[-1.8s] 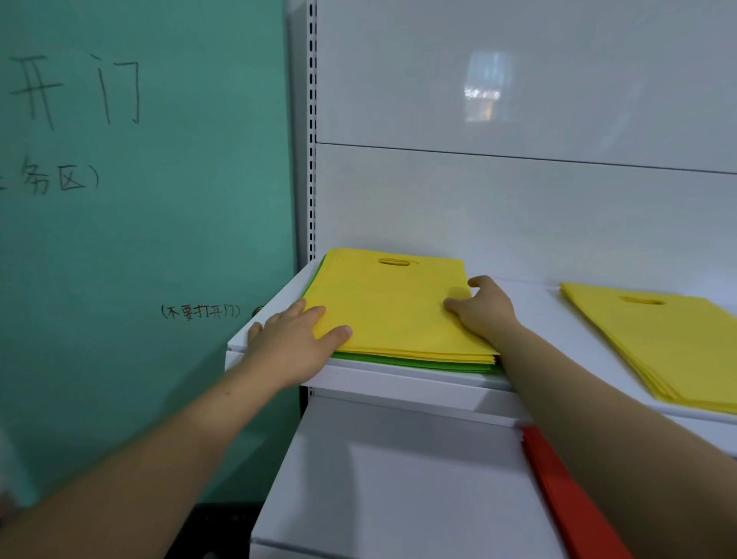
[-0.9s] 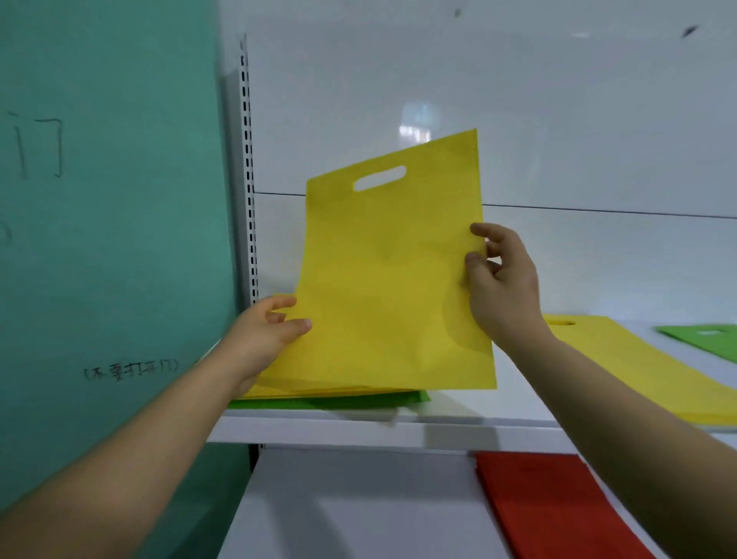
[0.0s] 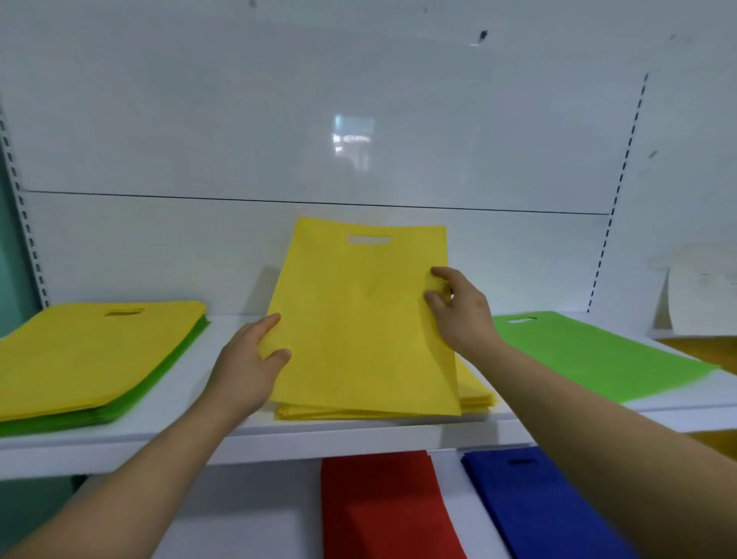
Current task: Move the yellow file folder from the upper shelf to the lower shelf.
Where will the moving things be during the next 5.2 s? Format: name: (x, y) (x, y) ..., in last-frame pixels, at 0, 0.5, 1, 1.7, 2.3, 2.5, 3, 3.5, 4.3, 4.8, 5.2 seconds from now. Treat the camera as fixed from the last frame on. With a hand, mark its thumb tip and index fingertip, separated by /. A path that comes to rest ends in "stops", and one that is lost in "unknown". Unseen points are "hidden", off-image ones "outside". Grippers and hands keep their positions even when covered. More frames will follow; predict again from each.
yellow bag with cut-out handle: (365, 317) (370, 358) (375, 354) (401, 352) (401, 352) (401, 352) (401, 352) (401, 352) (401, 352) hidden hidden
yellow bag with cut-out handle: (92, 352) (92, 352) (92, 352) (92, 352) (72, 356) (77, 357) (92, 355) (68, 319) (335, 312) (374, 359) (379, 356)
left hand: (287, 346)/(278, 310) (348, 419)/(314, 360) (354, 408)/(322, 367) (91, 373)/(86, 345) outside outside outside outside (254, 334)/(252, 304) (323, 379)/(305, 352) (339, 410)/(329, 372)
right hand: (429, 289)/(432, 267) (415, 339)/(425, 330) (426, 345)/(437, 342) (215, 325)/(244, 312) (140, 340)/(185, 325) (149, 342)/(183, 318) (175, 335)/(186, 314) (129, 265)/(122, 239) (395, 275)/(394, 261) (415, 325)/(423, 313) (414, 343)/(428, 343)

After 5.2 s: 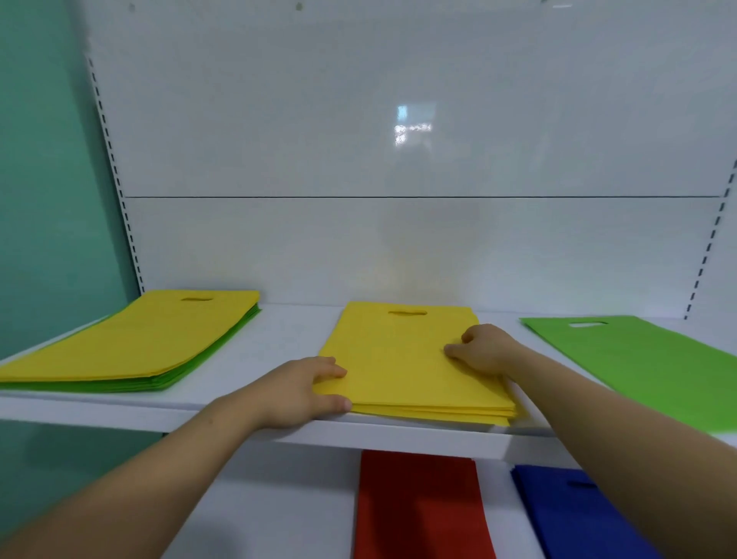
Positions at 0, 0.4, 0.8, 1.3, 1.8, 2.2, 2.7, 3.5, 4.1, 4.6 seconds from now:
yellow bag with cut-out handle: (152, 331) (152, 331) (152, 331) (168, 332) (177, 335) (176, 322) (163, 280) (370, 305) (415, 354) (410, 351)
left hand: (352, 403)/(349, 364) (339, 377)/(332, 344) (232, 349)/(226, 323) (71, 350)/(72, 336) (66, 350)/(79, 331) (65, 353)/(74, 331) (52, 333)/(62, 298) (287, 333)/(279, 292) (361, 397)/(347, 347) (348, 389)/(341, 350)
right hand: (445, 342)/(464, 343) (427, 326)/(448, 311) (328, 309)/(350, 294) (186, 323)/(223, 315) (210, 321)/(224, 305) (207, 303)/(212, 289) (191, 263)/(190, 246) (417, 272)/(424, 248) (459, 336)/(474, 323) (438, 329)/(457, 323)

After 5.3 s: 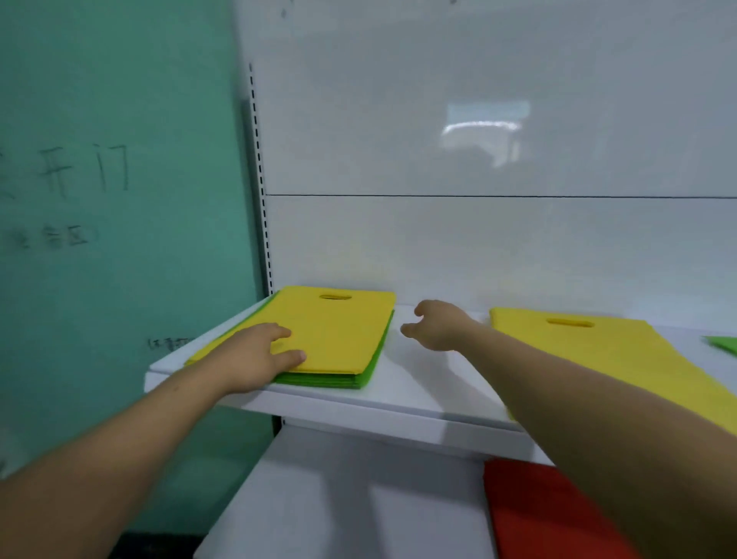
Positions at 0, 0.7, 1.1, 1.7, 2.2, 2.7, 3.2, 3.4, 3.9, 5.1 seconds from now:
yellow bag with cut-out handle: (319, 327) (310, 329) (306, 307) (405, 283) (567, 320) (598, 371) (594, 369) (595, 367) (573, 367) (573, 367)
left hand: (305, 352)/(291, 328) (252, 343)/(253, 328) (254, 344)/(247, 318) (325, 301)/(326, 274) (484, 332)/(475, 301) (569, 414)/(532, 367) (567, 423)/(541, 376) (569, 420)/(542, 377) (479, 359)/(456, 328) (251, 346)/(249, 326)
right hand: (402, 322)/(418, 310) (373, 326)/(380, 303) (370, 296)/(364, 277) (486, 242)/(487, 218) (644, 290)/(639, 274) (661, 353)/(658, 345) (639, 362)/(646, 358) (640, 359)/(649, 358) (539, 312)/(551, 298) (361, 328)/(384, 314)

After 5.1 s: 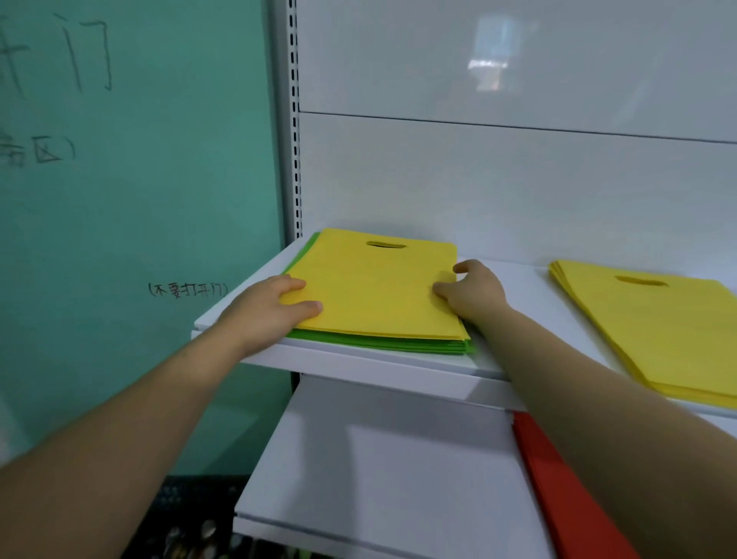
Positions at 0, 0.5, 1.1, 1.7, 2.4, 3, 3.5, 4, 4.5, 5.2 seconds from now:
yellow bag with cut-out handle: (377, 284) (383, 282) (458, 222) (666, 306) (693, 332) (670, 328) stops
yellow bag with cut-out handle: hidden hidden (343, 292) (343, 292) (343, 292) (343, 292) (376, 283) (384, 287) (384, 279) (428, 225)
left hand: (319, 299)/(307, 274) (321, 300)/(302, 276) (354, 257)/(352, 224) (606, 313)/(582, 274) (695, 392)/(653, 341) (541, 310)/(505, 279) (338, 292)/(317, 270) (330, 291)/(319, 274) (329, 291)/(313, 271) (339, 253)/(333, 224)
right hand: (436, 282)/(457, 266) (462, 273)/(457, 245) (558, 201)/(565, 165) outside outside (637, 263)/(634, 248) (443, 274)/(457, 283) (447, 279)/(450, 254) (457, 269)/(451, 252) (539, 206)/(536, 183)

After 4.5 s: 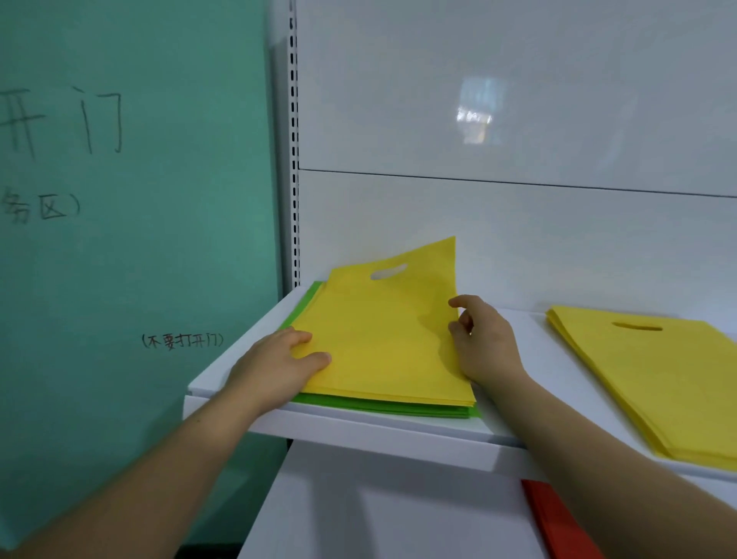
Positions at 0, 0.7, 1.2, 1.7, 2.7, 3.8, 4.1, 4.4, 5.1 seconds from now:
yellow bag with cut-out handle: (382, 331) (426, 280) (660, 330) (730, 386) (730, 393) (730, 393) (730, 393) (730, 393) hidden
yellow bag with cut-out handle: hidden (357, 347) (357, 347) (357, 347) (357, 347) (396, 312) (456, 305) (579, 324) (703, 380)
left hand: (327, 348)/(312, 326) (338, 311)/(331, 281) (568, 333)/(561, 306) outside/(672, 386) (393, 370)/(365, 338) (321, 351)/(308, 317) (360, 315)/(358, 288) (498, 318)/(494, 288) outside/(670, 390)
right hand: (456, 321)/(449, 303) (533, 262)/(529, 241) outside outside (496, 327)/(502, 313) (477, 291)/(471, 267) (554, 263)/(554, 233) (674, 286)/(668, 273) outside

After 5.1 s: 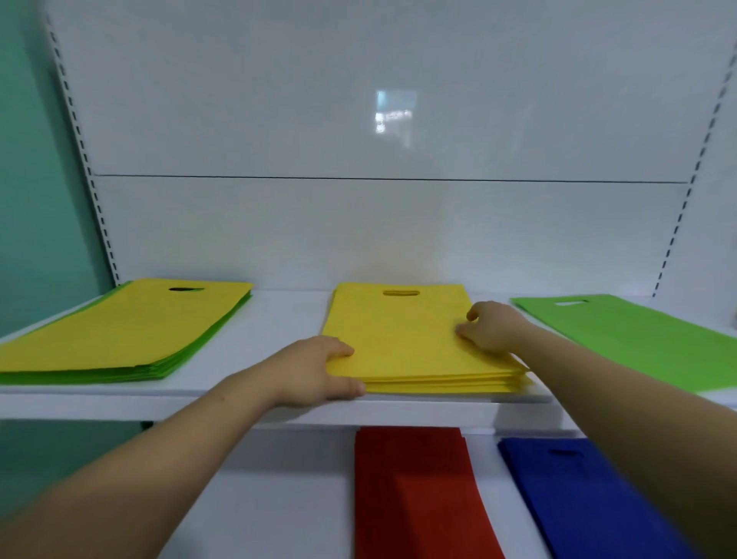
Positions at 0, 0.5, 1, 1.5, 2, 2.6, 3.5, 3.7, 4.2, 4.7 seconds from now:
yellow bag with cut-out handle: (138, 322) (138, 322) (138, 322) (159, 326) (163, 314) (191, 247) (406, 334) stops
left hand: (367, 383)/(354, 338) (304, 338)/(293, 312) (98, 334)/(93, 316) (63, 340)/(66, 322) (62, 347)/(60, 319) (64, 285)/(68, 259) (349, 339)/(332, 317) (369, 378)/(355, 336) (354, 346)/(338, 315) (208, 331)/(199, 304)
right hand: (456, 322)/(471, 315) (381, 292)/(398, 282) (210, 303)/(239, 293) (198, 312)/(224, 291) (195, 293)/(200, 273) (227, 217)/(226, 189) (450, 302)/(456, 294) (445, 311)/(458, 302) (422, 292)/(436, 278) (287, 288)/(307, 274)

